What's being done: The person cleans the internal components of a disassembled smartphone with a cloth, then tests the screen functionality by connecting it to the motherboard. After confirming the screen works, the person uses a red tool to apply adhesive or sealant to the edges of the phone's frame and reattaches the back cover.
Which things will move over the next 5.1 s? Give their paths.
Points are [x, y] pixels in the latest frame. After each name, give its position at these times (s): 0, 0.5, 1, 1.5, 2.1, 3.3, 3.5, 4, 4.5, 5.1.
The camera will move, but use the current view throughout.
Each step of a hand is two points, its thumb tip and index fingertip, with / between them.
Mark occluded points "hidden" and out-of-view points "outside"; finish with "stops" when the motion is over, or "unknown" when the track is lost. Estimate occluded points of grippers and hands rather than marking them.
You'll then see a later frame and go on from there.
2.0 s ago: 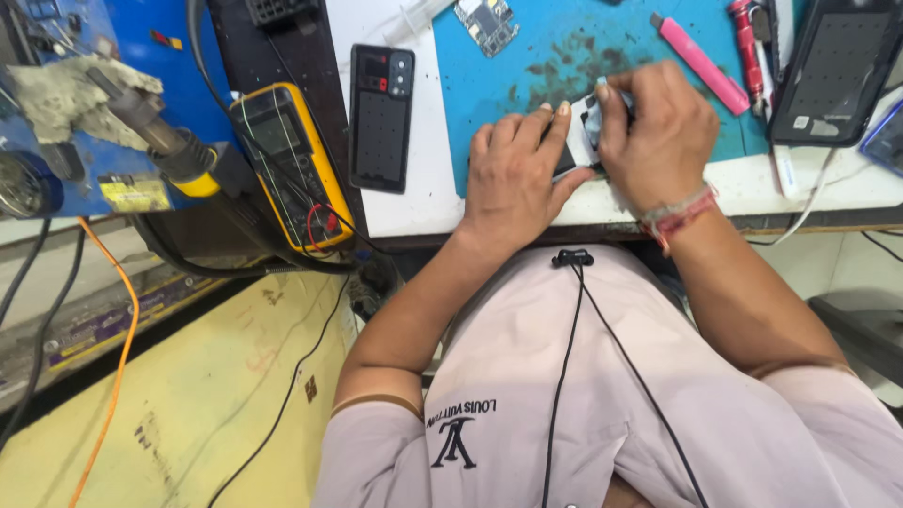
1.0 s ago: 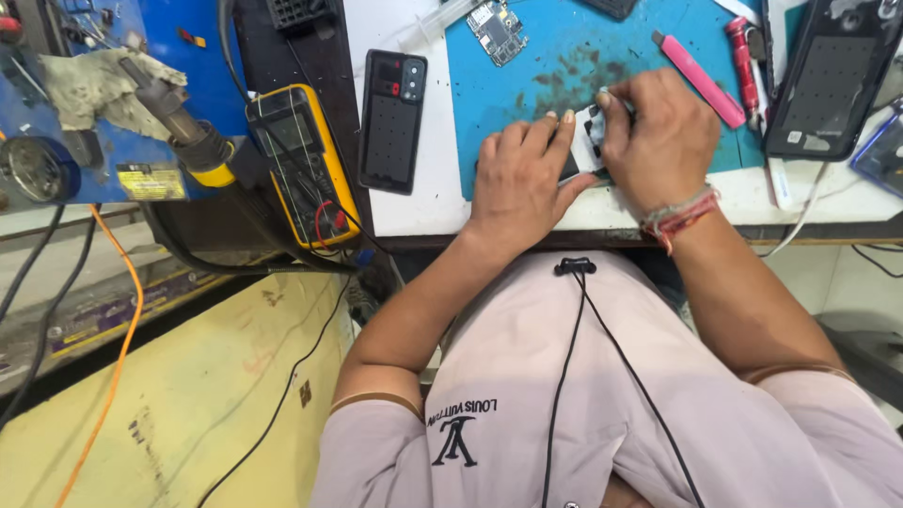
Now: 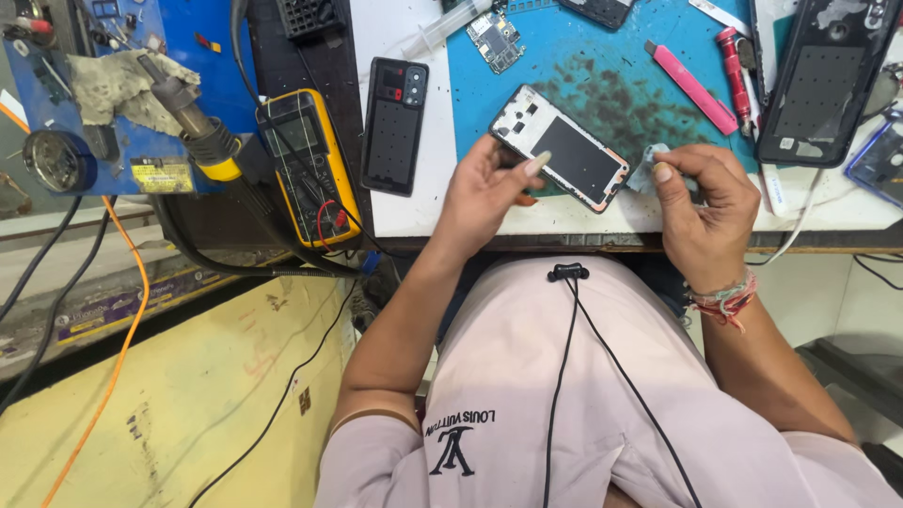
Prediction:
disassembled smartphone body: [559, 147] [537, 148] [541, 152] [541, 146] [545, 150] stops
light blue cleaning cloth: [648, 169] [589, 155] [598, 158] [606, 158] [610, 161] [546, 110] [555, 116] [512, 80] [626, 137] [626, 123]
left hand: [531, 162]/[529, 134] [581, 213]/[561, 167] [582, 216]/[563, 170] stops
right hand: [658, 166]/[666, 159] [595, 163]/[602, 158] [595, 153]/[606, 149] [605, 153]/[617, 153] [611, 153]/[619, 152] [544, 108]/[561, 108] [554, 118]/[565, 115] [515, 68]/[526, 66] [618, 173]/[630, 150] [609, 154]/[623, 148]

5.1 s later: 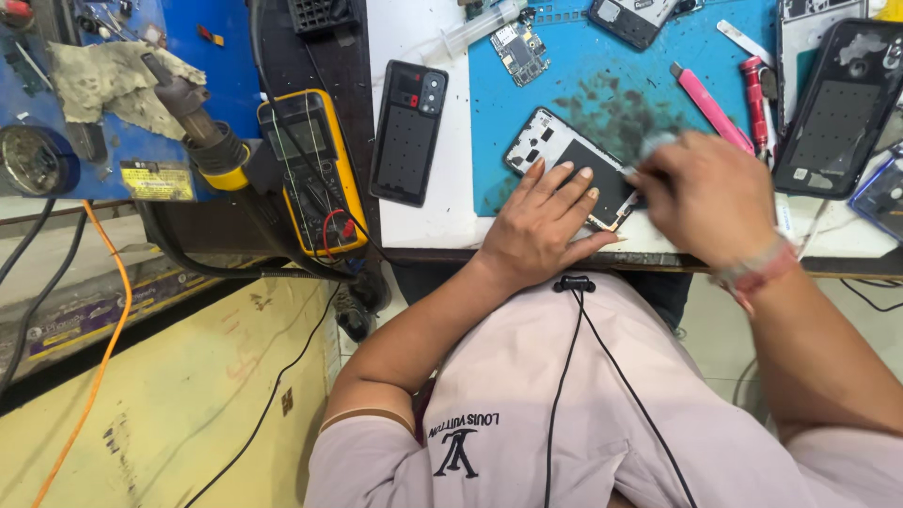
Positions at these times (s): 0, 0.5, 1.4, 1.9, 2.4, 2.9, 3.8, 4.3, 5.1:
disassembled smartphone body: [573, 171] [564, 173] [575, 169] [569, 166] [568, 166] [580, 167] [613, 170] [493, 125] [553, 158]
light blue cleaning cloth: [653, 150] [541, 115] [527, 85] [546, 87] [552, 117] [683, 171] [642, 121] [655, 105] [684, 77]
left hand: [611, 238]/[592, 193] [611, 235]/[593, 188] [609, 230]/[592, 187] [608, 230]/[587, 187] [614, 231]/[595, 185] [609, 234]/[595, 185] [598, 159]/[576, 162] [466, 120]/[481, 110] [552, 197]/[544, 149]
right hand: [634, 178]/[649, 173] [534, 121]/[540, 116] [534, 131]/[528, 123] [546, 129]/[543, 121] [552, 116]/[567, 114] [700, 191]/[711, 190] [658, 124]/[673, 123] [747, 134]/[754, 94] [707, 76]/[715, 46]

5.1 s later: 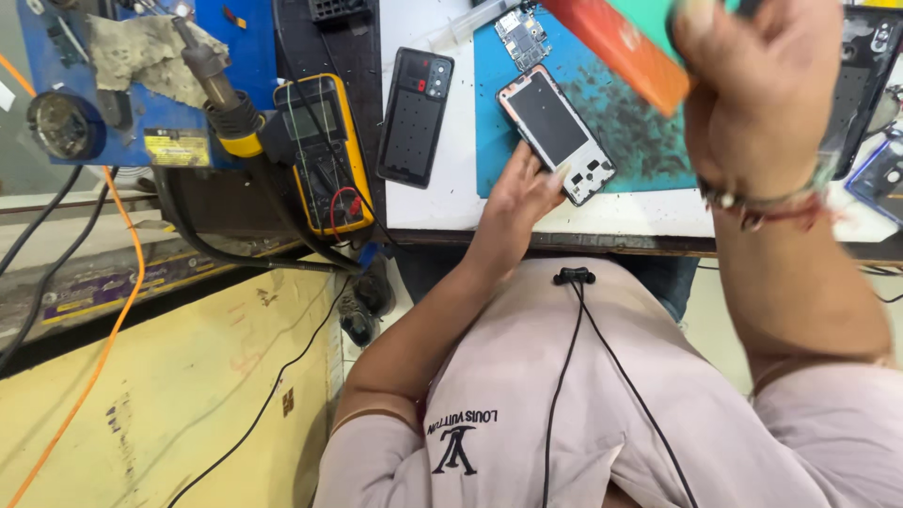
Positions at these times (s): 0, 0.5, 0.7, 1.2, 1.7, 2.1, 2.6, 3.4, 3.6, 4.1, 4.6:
disassembled smartphone body: [556, 134] [558, 130] [558, 130] [558, 130] [558, 130] [558, 130] [558, 130] [558, 130] [558, 130] [558, 130] [538, 162]
light blue cleaning cloth: [685, 65] [703, 48] stops
red-orange screen packet: [621, 45] [617, 110] [618, 55] [629, 62] stops
Aurora replacement LCD screen: [663, 20] [678, 85] [781, 78] [662, 103] [670, 113] [612, 121] [565, 128] [556, 133] [554, 135] [556, 130] [553, 160]
left hand: [556, 176]/[549, 133] [608, 123]/[615, 134] [600, 80]/[596, 46] [646, 186]/[641, 186] [627, 216]/[625, 218] [597, 218]/[602, 208] [516, 187]/[503, 154] [530, 193]/[516, 156] [530, 193]/[516, 156] [532, 197]/[517, 159] [521, 152]/[516, 118]
right hand: [698, 38]/[706, 12] [718, 130]/[706, 128] [778, 127]/[783, 109] [708, 181]/[725, 126] [687, 178]/[680, 169] [647, 170]/[629, 161] [595, 170]/[597, 155] [587, 178]/[598, 159] [581, 178]/[593, 165] [567, 199]/[590, 155] [576, 215]/[601, 180]

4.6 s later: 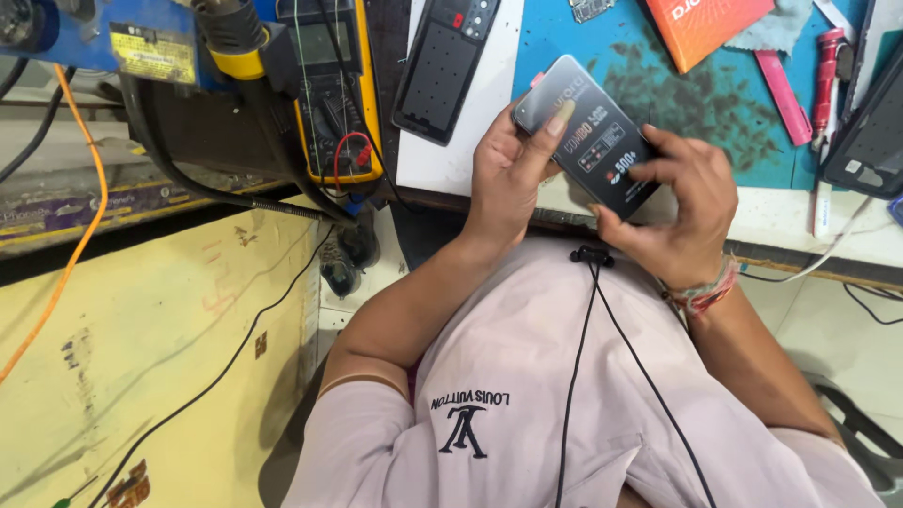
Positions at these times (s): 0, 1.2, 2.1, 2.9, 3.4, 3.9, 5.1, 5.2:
disassembled smartphone body: [588, 138] [627, 197] [642, 205] [643, 214] [660, 224] [618, 136] [579, 148] [580, 150]
Aurora replacement LCD screen: [588, 137] [624, 208] [633, 222] [646, 224] [661, 234] [603, 143] hidden hidden
left hand: [556, 122]/[552, 80] [608, 181]/[624, 153] [631, 209]/[641, 183] [640, 238]/[656, 188] [642, 246]/[659, 210] [528, 107]/[555, 94] [585, 151]/[578, 89] [588, 155]/[580, 95]
right hand: [601, 202]/[640, 168] [690, 175]/[673, 174] [691, 195]/[684, 189] [691, 199]/[683, 195] [700, 219]/[696, 206] [648, 209]/[644, 183] [670, 169]/[635, 177] [663, 178]/[634, 177]

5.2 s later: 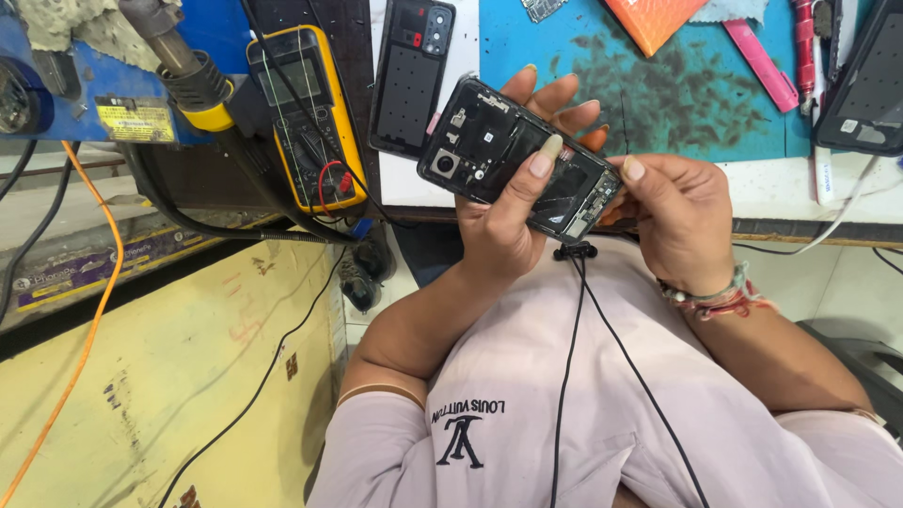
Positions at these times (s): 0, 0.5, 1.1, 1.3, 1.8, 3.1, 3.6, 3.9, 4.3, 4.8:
disassembled smartphone body: [521, 158] [527, 185] [526, 167] [523, 146] [561, 126] [541, 145] [540, 146] [543, 146] [550, 139] [563, 142]
Aurora replacement LCD screen: hidden hidden hidden hidden [561, 126] [541, 145] [540, 146] [543, 146] [550, 139] [563, 142]
left hand: [546, 156]/[528, 98] [562, 184]/[540, 124] [557, 164]/[536, 104] [532, 138]/[516, 74] [527, 116]/[552, 112] [449, 98]/[572, 127] [451, 101]/[576, 119] [454, 102]/[577, 120] [455, 112]/[575, 88] [491, 106]/[565, 65]
right hand: [636, 164]/[609, 166] [625, 170]/[612, 155] [618, 161]/[605, 148] [602, 197]/[623, 142] [613, 187]/[611, 160] [593, 199]/[586, 180] [594, 197]/[586, 182] [593, 199]/[586, 183] [599, 195]/[595, 185] [552, 191]/[600, 100]

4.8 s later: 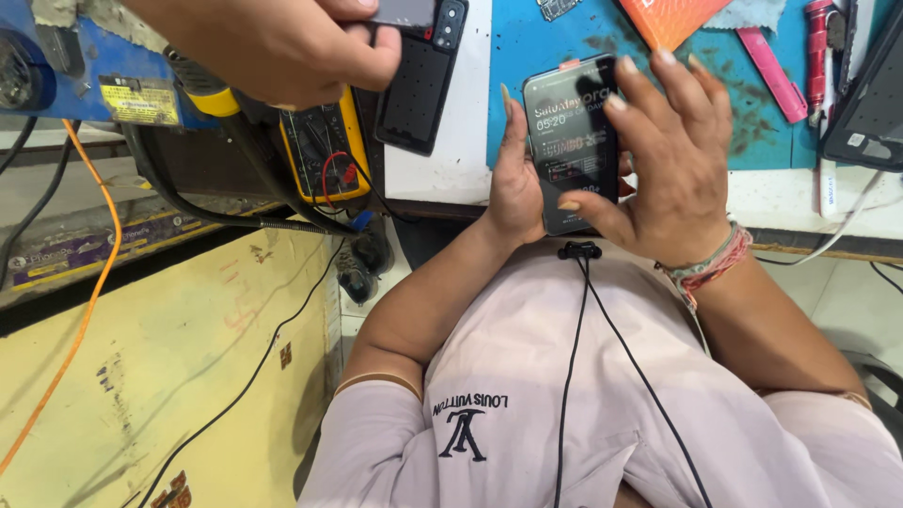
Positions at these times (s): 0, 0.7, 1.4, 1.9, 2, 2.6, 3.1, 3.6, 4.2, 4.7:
disassembled smartphone body: [573, 145] [558, 123] [562, 125] [564, 126] [564, 125] [564, 124] [564, 125] [572, 128] stops
Aurora replacement LCD screen: [573, 145] [558, 123] [562, 125] [564, 126] [564, 125] [564, 124] [564, 125] [572, 128] stops
left hand: [502, 105]/[579, 67] [477, 84]/[584, 63] [485, 87]/[588, 61] [485, 86]/[604, 92] [486, 83]/[606, 96] [486, 83]/[604, 94] [484, 91]/[597, 79] [492, 88]/[600, 68] [485, 86]/[615, 94] [487, 89]/[610, 84]
right hand: [561, 194]/[614, 105] [575, 219]/[606, 155] [570, 203]/[608, 126] [574, 208]/[611, 149] [575, 210]/[610, 157] [570, 218]/[595, 168] [565, 231]/[584, 169] [575, 219]/[591, 137] [629, 181]/[648, 132] [602, 187]/[630, 126]

